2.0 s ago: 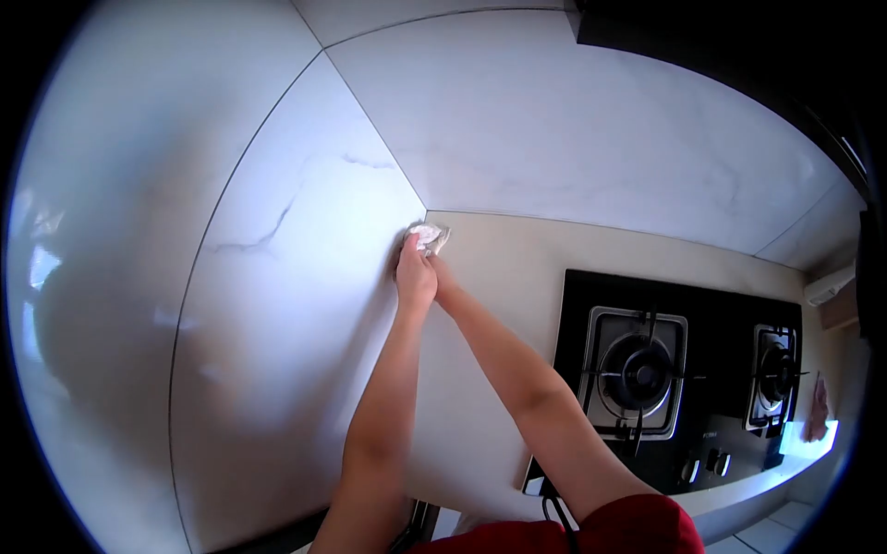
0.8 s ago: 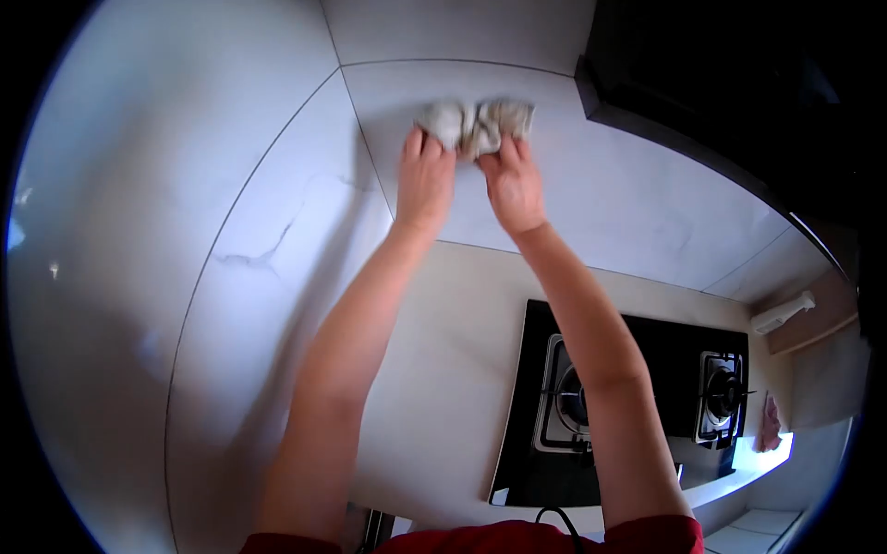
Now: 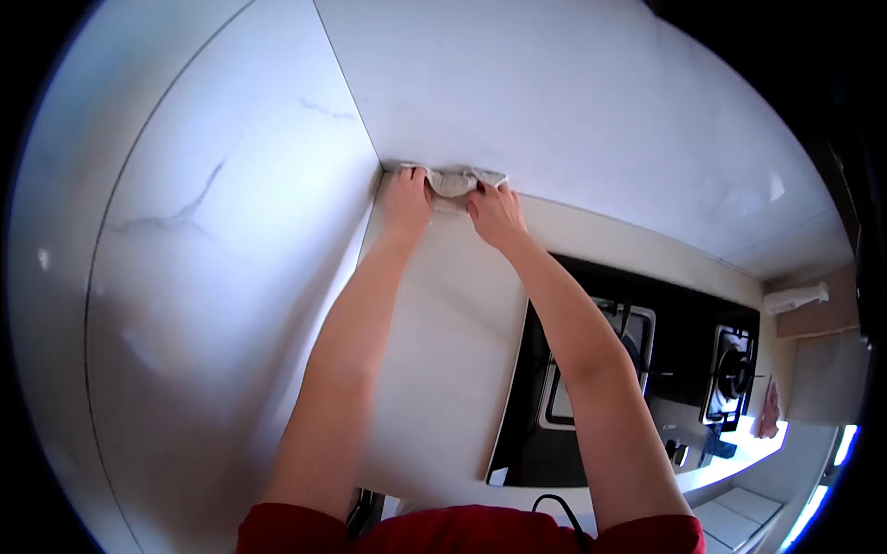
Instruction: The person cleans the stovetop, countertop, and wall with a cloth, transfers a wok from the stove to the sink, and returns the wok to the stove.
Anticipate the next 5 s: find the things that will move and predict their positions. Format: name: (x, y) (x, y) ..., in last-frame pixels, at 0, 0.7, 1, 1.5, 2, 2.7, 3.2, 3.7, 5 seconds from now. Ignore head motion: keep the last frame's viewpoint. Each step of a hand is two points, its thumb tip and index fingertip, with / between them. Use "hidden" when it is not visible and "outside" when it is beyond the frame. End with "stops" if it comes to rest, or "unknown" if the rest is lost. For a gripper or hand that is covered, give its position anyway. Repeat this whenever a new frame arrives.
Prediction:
white cleaning cloth: (452, 183) (430, 389) (419, 346) (398, 461) (472, 505) (666, 494) (741, 461) (770, 442) (760, 483)
left hand: (425, 190)/(422, 176) (406, 403)/(406, 388) (395, 374)/(400, 351) (386, 485)/(387, 469) (461, 521)/(465, 510) (647, 509)/(660, 499) (725, 483)/(735, 472) (758, 457)/(765, 448) (765, 473)/(764, 473)
right hand: (473, 209)/(467, 199) (448, 403)/(445, 395) (438, 365)/(433, 340) (408, 497)/(405, 478) (489, 531)/(484, 521) (666, 512)/(673, 503) (735, 480)/(742, 470) (762, 461)/(769, 449) (764, 486)/(762, 482)

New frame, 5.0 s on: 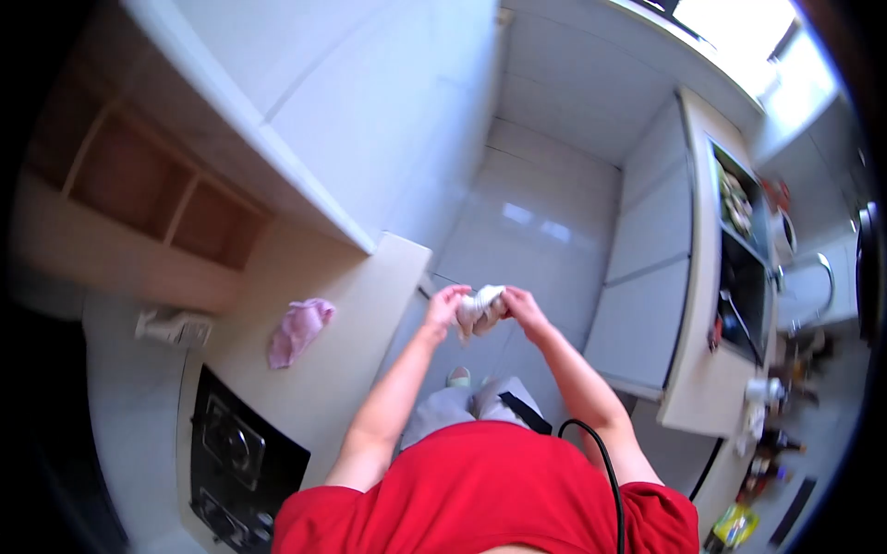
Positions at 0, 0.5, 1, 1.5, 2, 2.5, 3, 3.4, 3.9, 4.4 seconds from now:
white cleaning cloth: (480, 310) (682, 311) (745, 306) (744, 299) (758, 289) (746, 286) (736, 279) stops
left hand: (464, 295)/(472, 288) (697, 291)/(694, 299) (768, 289)/(762, 296) (765, 293)/(761, 293) (776, 284)/(768, 289) (755, 281)/(752, 286) (743, 277)/(743, 280) (740, 283)/(742, 281) (724, 263)/(726, 249) (721, 258)/(720, 257)
right hand: (501, 290)/(493, 291) (729, 313)/(715, 304) (768, 319)/(762, 315) (757, 297)/(757, 299) (772, 285)/(768, 294) (760, 291)/(758, 289) (746, 285)/(747, 289) (736, 320)/(738, 327) (718, 317)/(718, 328) (724, 313)/(719, 320)

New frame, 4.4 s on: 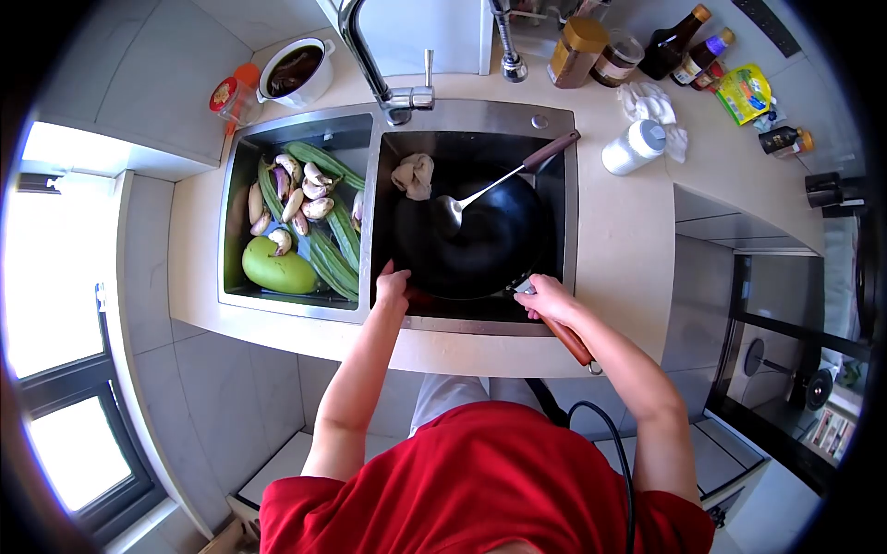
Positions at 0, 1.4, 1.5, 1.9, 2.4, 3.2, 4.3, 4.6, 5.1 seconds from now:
black wok with wooden handle: (468, 231) (497, 359) (527, 378) (653, 483) (698, 534) (723, 543) (723, 544) stops
metal spatula with wooden handle: (499, 181) (543, 346) (574, 368) (674, 478) (698, 547) outside stops
left hand: (409, 271)/(401, 254) (390, 385)/(377, 346) (415, 393)/(406, 353) (609, 459)/(630, 434) (707, 503)/(719, 491) (741, 517)/(743, 516) (735, 526)/(730, 531) (734, 527)/(728, 533) (738, 526)/(735, 526)
right hand: (517, 297)/(528, 300) (503, 460)/(520, 456) (512, 476)/(527, 473) (587, 530)/(589, 527) outside (709, 545)/(704, 546) (732, 526)/(729, 526) stops

